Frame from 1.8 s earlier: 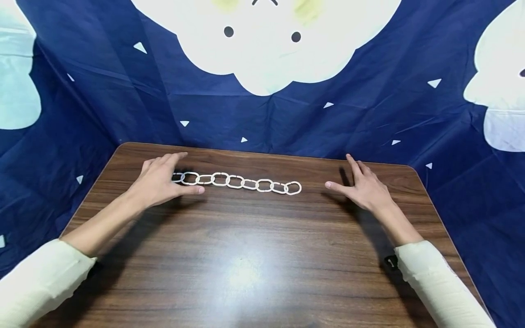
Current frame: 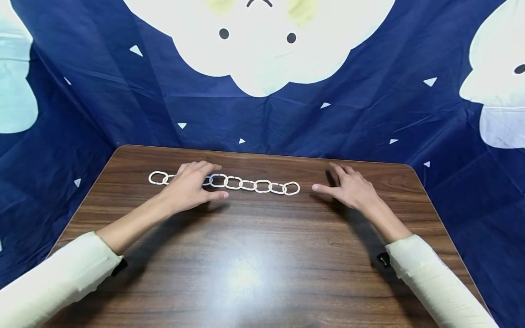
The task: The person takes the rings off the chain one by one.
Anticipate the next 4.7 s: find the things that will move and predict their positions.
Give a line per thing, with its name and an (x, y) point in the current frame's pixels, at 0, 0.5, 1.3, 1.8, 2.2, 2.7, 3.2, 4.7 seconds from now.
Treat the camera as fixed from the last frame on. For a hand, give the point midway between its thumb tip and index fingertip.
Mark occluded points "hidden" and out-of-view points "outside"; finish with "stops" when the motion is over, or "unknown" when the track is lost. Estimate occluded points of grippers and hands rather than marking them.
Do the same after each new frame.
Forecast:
left hand: (216, 182) (225, 184) (235, 185) (241, 184) (244, 185) (250, 188) (260, 192) (268, 194)
right hand: (316, 173) (313, 176) (305, 180) (301, 180) (298, 182) (295, 183) (294, 185) (288, 185)

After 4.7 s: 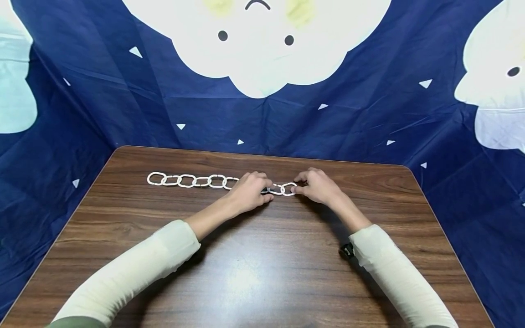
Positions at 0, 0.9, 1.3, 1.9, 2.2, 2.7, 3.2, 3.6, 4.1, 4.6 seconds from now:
white plastic ring: (290, 190) (290, 189) (289, 190) (287, 190) (285, 190) (281, 195) (279, 193) (278, 191) (280, 191) (288, 189)
left hand: (267, 195) (267, 196) (266, 194) (266, 190) (266, 186) (265, 183) stops
right hand: (286, 185) (280, 185) (279, 187) (278, 186) (277, 187) (274, 191) (271, 192) (269, 188) (272, 190) (281, 188)

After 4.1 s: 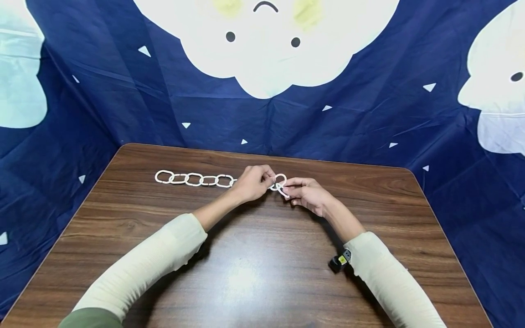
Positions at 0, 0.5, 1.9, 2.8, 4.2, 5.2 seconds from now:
white plastic ring: (283, 191) (292, 188) (316, 186) (323, 179) stops
white plastic ring: (279, 181) (279, 182) (278, 194) stops
left hand: (267, 180) (267, 180) (268, 191) (268, 190) (257, 188) (258, 190)
right hand: (275, 190) (284, 188) (313, 186) (321, 182) (312, 183) (274, 190)

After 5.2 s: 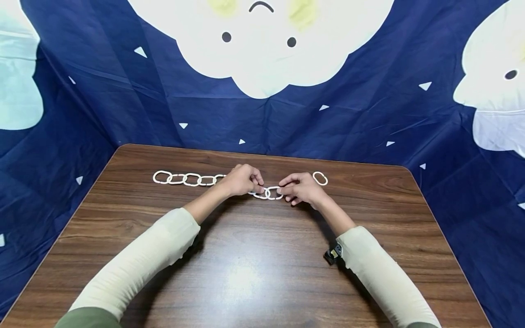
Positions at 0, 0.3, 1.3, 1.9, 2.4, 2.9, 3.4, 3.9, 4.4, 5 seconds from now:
white plastic chain: (207, 181) (207, 181) (208, 182) (213, 184) (216, 185) (216, 185) (216, 185) (217, 187) stops
white plastic ring: (275, 193) (274, 193) (278, 188) (281, 180) (279, 178) (277, 180) (278, 181) (287, 183) (302, 188) (308, 187)
white plastic ring: (261, 193) (261, 193) (263, 189) (268, 181) (269, 181) (268, 182) (269, 182) (270, 185) stops
right hand: (272, 190) (269, 189) (275, 189) (279, 182) (276, 181) (274, 185) (275, 186) (285, 187) (299, 191) (306, 190)

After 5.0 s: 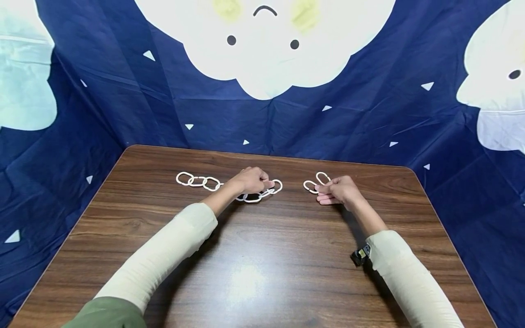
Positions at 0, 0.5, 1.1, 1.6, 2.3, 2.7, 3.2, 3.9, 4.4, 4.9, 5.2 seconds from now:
left hand: (260, 186) (261, 186) (260, 186) (260, 185) (261, 187) (260, 185) (259, 186) (261, 203) stops
right hand: (309, 190) (310, 189) (310, 188) (311, 187) (310, 188) (309, 189) (300, 190) (286, 191) (275, 187) (270, 186) (270, 187)

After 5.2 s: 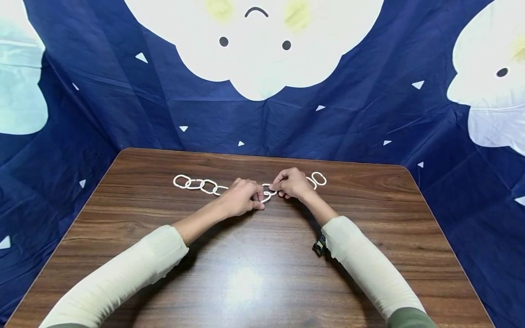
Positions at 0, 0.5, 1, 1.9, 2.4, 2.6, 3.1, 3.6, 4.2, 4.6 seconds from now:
white plastic ring: (269, 190) (272, 187) (273, 187) (271, 185) (270, 185) (271, 185) (274, 183) (276, 178) (286, 173) (287, 172)
left hand: (255, 206) (253, 195) (249, 191) (252, 191) (252, 191) (252, 192) (252, 191) (255, 198) (253, 205) (253, 205)
right hand: (265, 188) (270, 186) (272, 189) (267, 187) (267, 188) (267, 188) (271, 186) (273, 180) (281, 170) (283, 170)

